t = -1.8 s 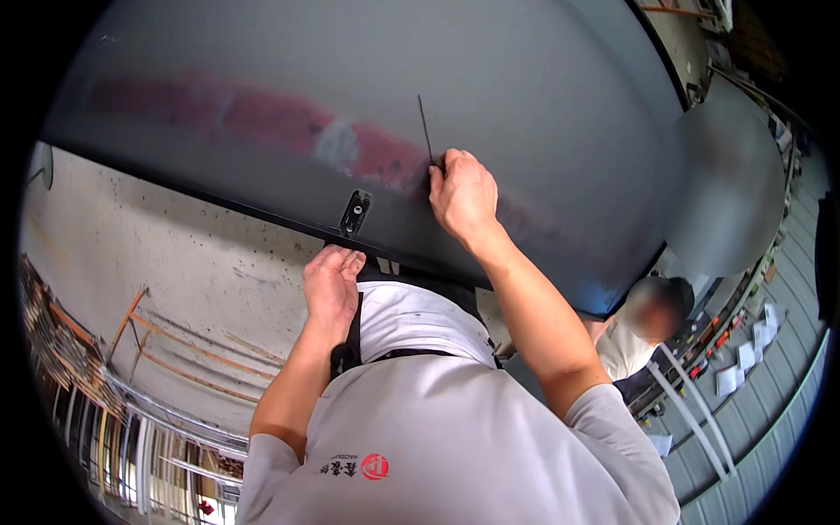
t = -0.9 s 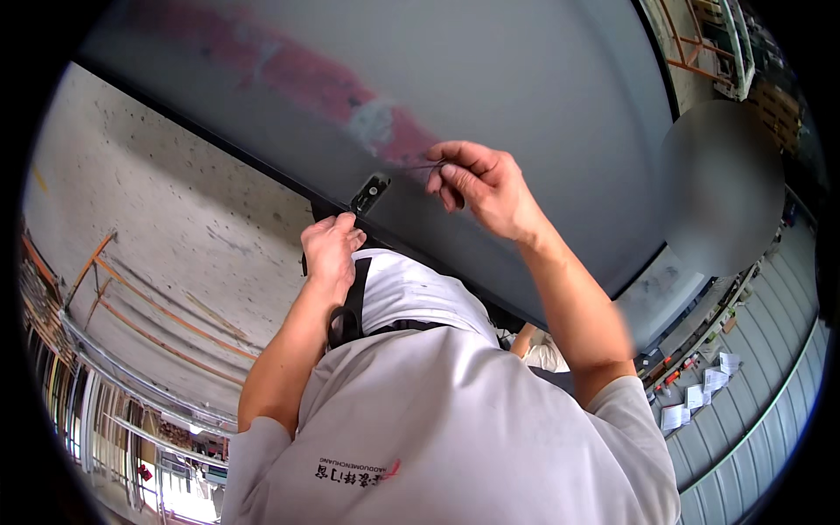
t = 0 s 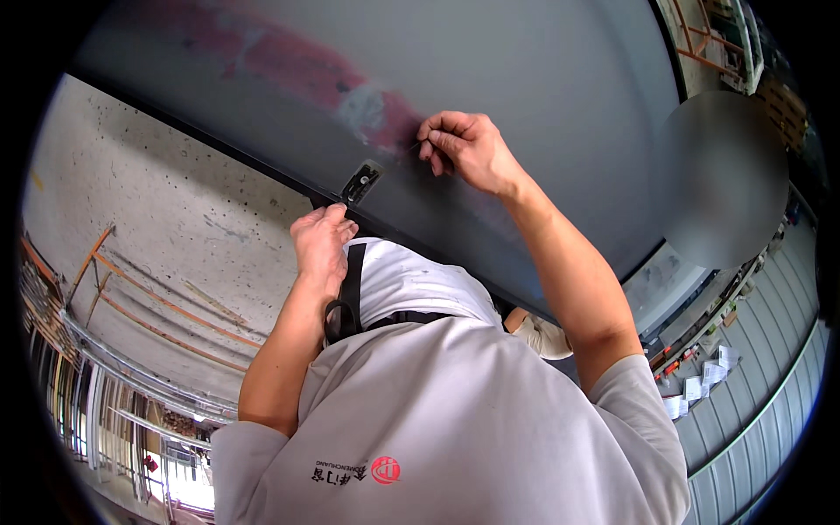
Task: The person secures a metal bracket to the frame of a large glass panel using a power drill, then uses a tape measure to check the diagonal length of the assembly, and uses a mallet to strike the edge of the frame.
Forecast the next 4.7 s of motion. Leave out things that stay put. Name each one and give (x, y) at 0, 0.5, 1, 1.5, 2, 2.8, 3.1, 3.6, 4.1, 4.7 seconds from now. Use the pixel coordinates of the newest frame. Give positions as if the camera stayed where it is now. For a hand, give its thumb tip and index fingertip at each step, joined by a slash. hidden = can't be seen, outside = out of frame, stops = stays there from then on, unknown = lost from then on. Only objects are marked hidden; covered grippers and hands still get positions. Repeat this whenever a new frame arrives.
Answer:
thin metal hex key: (409, 147) (408, 139) (420, 127) (423, 126) (407, 125) hidden hidden (422, 119) (416, 127) hidden
right hand: (432, 132)/(423, 141) (428, 126)/(420, 132) (433, 116)/(416, 122) (425, 117)/(412, 124) (414, 106)/(408, 121) (416, 110)/(411, 126) (425, 122)/(411, 130) (429, 122)/(427, 119) (430, 133)/(421, 130) (410, 117)/(415, 118)

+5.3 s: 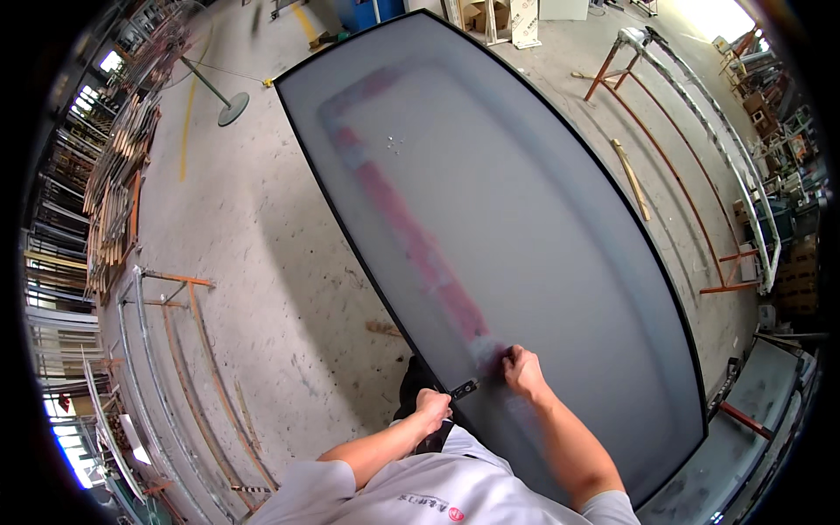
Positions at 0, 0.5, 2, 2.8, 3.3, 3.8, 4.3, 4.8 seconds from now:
thin metal hex key: hidden hidden hidden hidden (513, 352) (490, 375) (537, 399) hidden
left hand: (448, 399)/(441, 402) (446, 396)/(436, 397) (436, 403)/(431, 401) (438, 400)/(436, 401) (438, 393)/(437, 399) (442, 387)/(438, 394) (439, 382)/(435, 392) (444, 376)/(441, 388)
right hand: (511, 359)/(515, 356) (510, 368)/(509, 362) (502, 364)/(508, 361) (507, 367)/(510, 365) (506, 367)/(508, 370) (512, 364)/(514, 364) (585, 379)/(584, 380) (478, 489)/(476, 491)

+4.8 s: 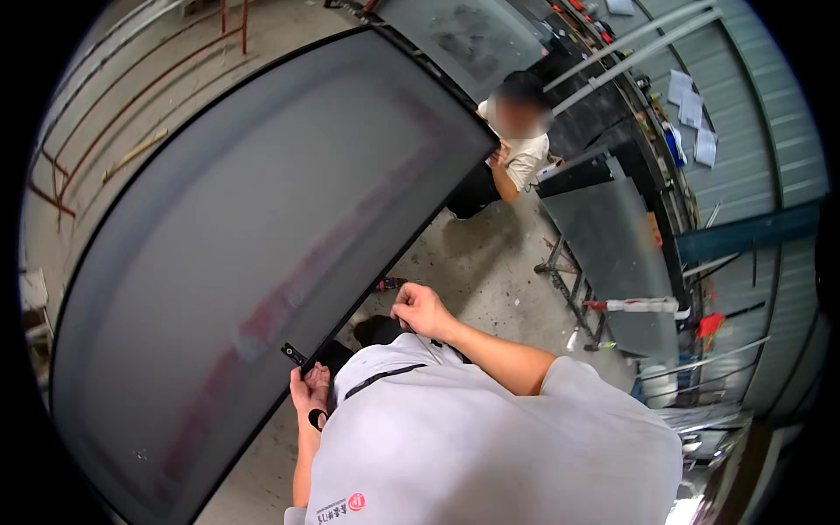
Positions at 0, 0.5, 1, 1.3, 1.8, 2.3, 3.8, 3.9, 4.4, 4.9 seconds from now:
left hand: (296, 365)/(310, 364) (289, 379)/(294, 384) (363, 407)/(365, 414) (401, 327)/(402, 329) (500, 239)/(497, 232) (514, 212)/(513, 208) (510, 221)/(507, 227) (511, 224)/(507, 230) (503, 250)/(494, 254) (523, 286)/(513, 286)
right hand: (396, 308)/(399, 309) (454, 335)/(456, 337) (504, 353)/(503, 354) (519, 321)/(518, 320) (539, 234)/(537, 233) (531, 189)/(528, 188) (487, 137)/(484, 141) (488, 141)/(487, 144) (491, 152)/(488, 154) (516, 261)/(512, 261)

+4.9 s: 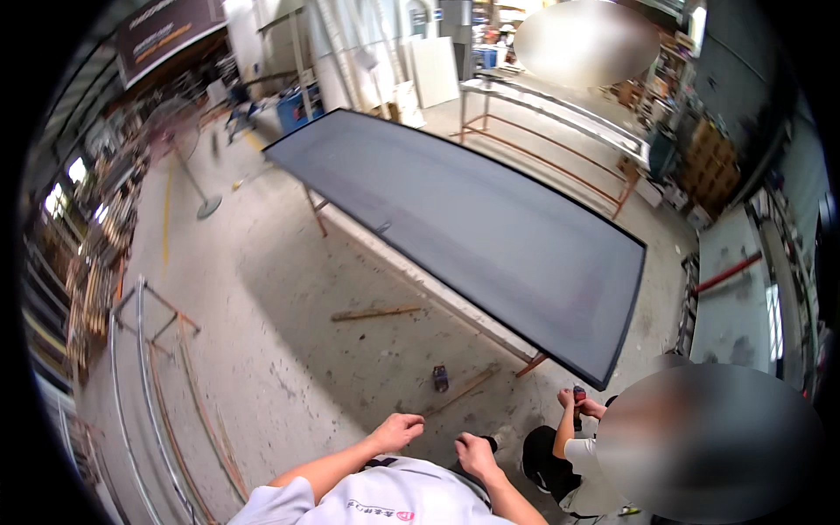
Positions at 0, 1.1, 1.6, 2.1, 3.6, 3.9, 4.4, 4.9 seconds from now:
blue tape measure: hidden hidden hidden hidden (278, 105) (277, 102) (276, 98) (257, 103)
left hand: (422, 427)/(423, 424) (227, 329)/(234, 325) (201, 261)/(203, 261) (208, 193)/(207, 197) (237, 134)/(239, 136) (244, 124)/(244, 127) (259, 105)/(261, 108) (254, 103)/(259, 103)
right hand: (459, 443)/(459, 442) (256, 329)/(258, 328) (219, 253)/(222, 257) (214, 187)/(216, 188) (278, 105)/(279, 107) (279, 111)/(280, 112) (274, 101)/(277, 97) (267, 94)/(269, 96)

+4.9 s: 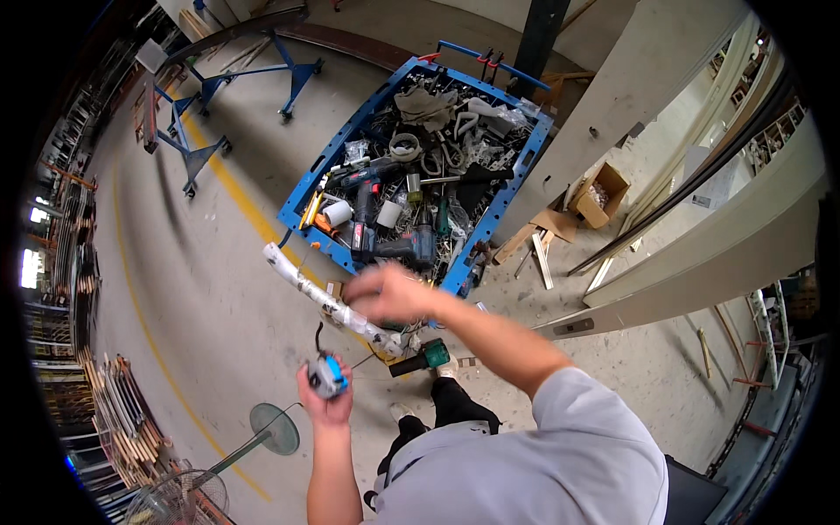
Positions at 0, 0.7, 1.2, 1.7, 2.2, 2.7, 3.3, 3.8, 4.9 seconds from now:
blue tape measure: (327, 377) (339, 463) (392, 460) outside outside outside outside outside outside
yellow and black mallet: (438, 180) (431, 188) (426, 421) outside outside (624, 516) (623, 503) (625, 517) (626, 519)
left hand: (301, 364)/(322, 353) (315, 457)/(333, 440) (384, 456)/(398, 438) outside outside (624, 518)/(623, 517) (631, 504)/(628, 499) (622, 523)/(623, 516) outside
right hand: (356, 316)/(353, 296) (447, 188)/(448, 188) (414, 472)/(432, 432) outside outside outside outside outside outside

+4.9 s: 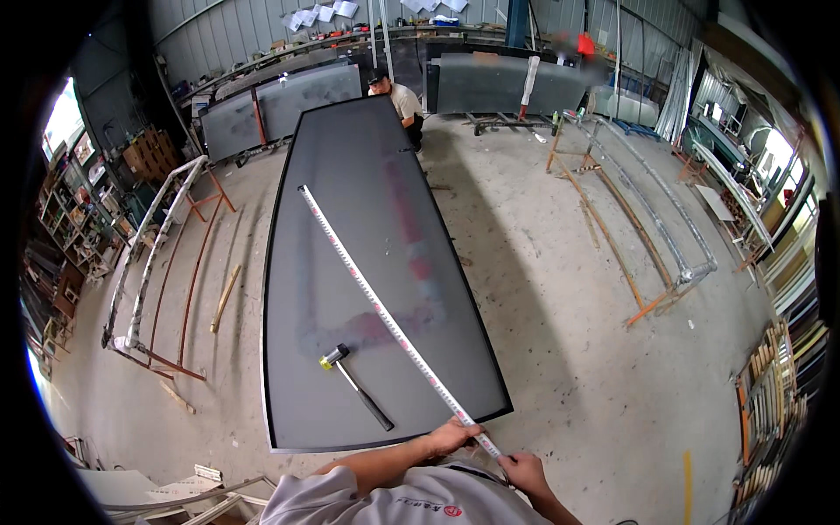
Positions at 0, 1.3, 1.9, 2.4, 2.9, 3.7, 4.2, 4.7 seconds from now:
blue tape measure: (508, 466) (493, 400) (483, 374) (489, 373) (503, 393) (523, 439) stops
left hand: (483, 428)/(486, 432) (411, 386)/(411, 396) outside (352, 483)/(358, 483) (351, 456)/(358, 458) (406, 448)/(410, 454) (412, 440)/(418, 440) (413, 438)/(419, 440)
right hand: (504, 458)/(508, 463) (485, 384)/(487, 387) (474, 361)/(474, 364) (482, 361)/(481, 362) (492, 382)/(494, 379) (523, 417)/(523, 424) stops

